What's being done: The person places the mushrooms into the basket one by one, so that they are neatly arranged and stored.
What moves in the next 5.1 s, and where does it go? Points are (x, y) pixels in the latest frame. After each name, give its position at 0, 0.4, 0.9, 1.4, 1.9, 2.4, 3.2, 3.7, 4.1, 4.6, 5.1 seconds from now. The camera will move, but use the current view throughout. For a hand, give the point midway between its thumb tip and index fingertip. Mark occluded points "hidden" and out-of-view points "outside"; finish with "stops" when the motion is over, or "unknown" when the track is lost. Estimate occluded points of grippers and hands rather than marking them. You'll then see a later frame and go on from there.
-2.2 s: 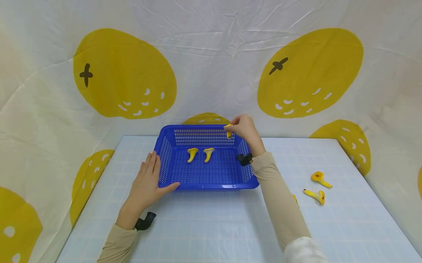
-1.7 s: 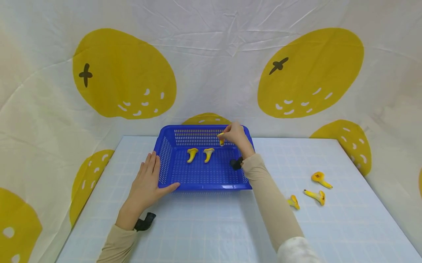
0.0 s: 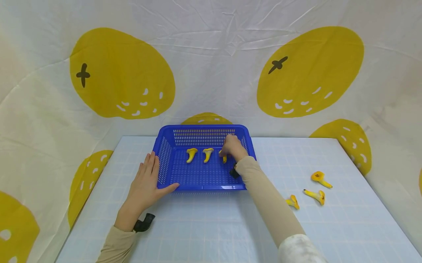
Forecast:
right hand: (221, 154) (222, 153) (222, 153) (222, 153) (222, 152) (222, 152) (222, 151) (218, 144) (219, 133) (238, 126) (284, 128)

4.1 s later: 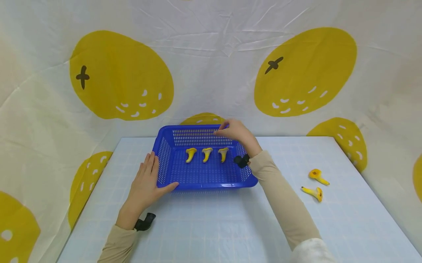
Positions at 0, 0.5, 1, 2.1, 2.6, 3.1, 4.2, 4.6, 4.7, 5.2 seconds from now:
yellow chanterelle mushroom: (318, 176) (318, 176) (318, 176) (318, 176) (316, 175) (317, 175) (320, 171) (318, 167) (318, 166) (310, 161)
right hand: (217, 133) (236, 126) (281, 126) (321, 171) (317, 177) (317, 178) (320, 168) (318, 163) (317, 163) (311, 157)

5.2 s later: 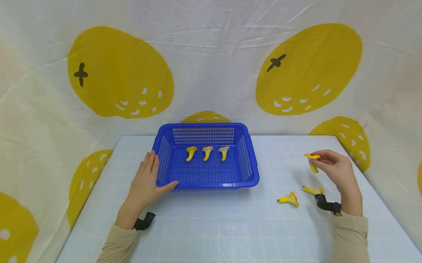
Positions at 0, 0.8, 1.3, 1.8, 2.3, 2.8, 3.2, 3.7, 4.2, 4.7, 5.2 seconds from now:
yellow chanterelle mushroom: (313, 161) (301, 155) (286, 147) (268, 139) (247, 135) (225, 133) (213, 132) (198, 136) (191, 142) (191, 147) (188, 152)
right hand: (314, 158) (302, 151) (287, 143) (267, 135) (246, 131) (222, 130) (209, 129) (193, 133) (186, 141) (187, 145) (184, 151)

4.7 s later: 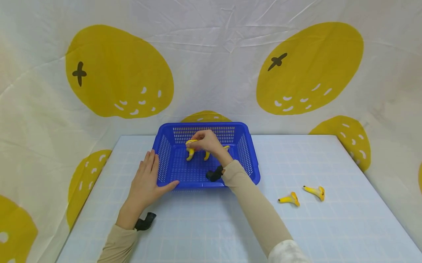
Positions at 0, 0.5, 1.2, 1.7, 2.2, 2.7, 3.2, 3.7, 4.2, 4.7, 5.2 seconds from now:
yellow chanterelle mushroom: (191, 147) (189, 152) (188, 167) stops
right hand: (187, 145) (185, 151) (185, 165) (185, 166) (188, 166) (187, 165) (187, 166) (187, 165) (191, 151) (207, 144) (248, 148)

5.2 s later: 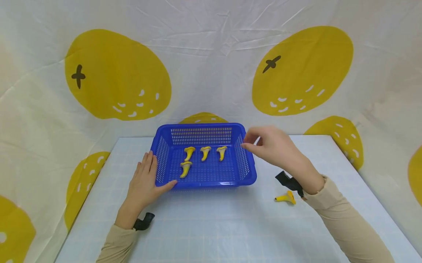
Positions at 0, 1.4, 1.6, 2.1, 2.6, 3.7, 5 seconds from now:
yellow mushroom with dark stem tip: (286, 198) (285, 197) (284, 197) (284, 197) (282, 194) (276, 168) (222, 149)
right hand: (244, 147) (290, 199) (290, 198) (289, 198) (286, 194) (279, 166) (222, 146)

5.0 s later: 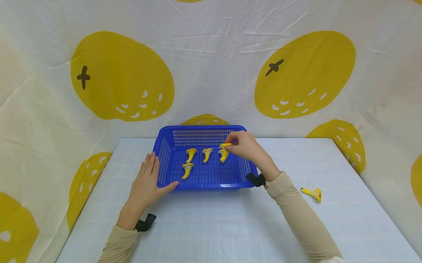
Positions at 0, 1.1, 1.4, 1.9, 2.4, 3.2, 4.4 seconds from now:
yellow mushroom with dark stem tip: (225, 150) (205, 165) (204, 168) stops
right hand: (225, 148) (203, 161) (203, 166) (204, 168) (204, 167) (203, 167) (216, 140)

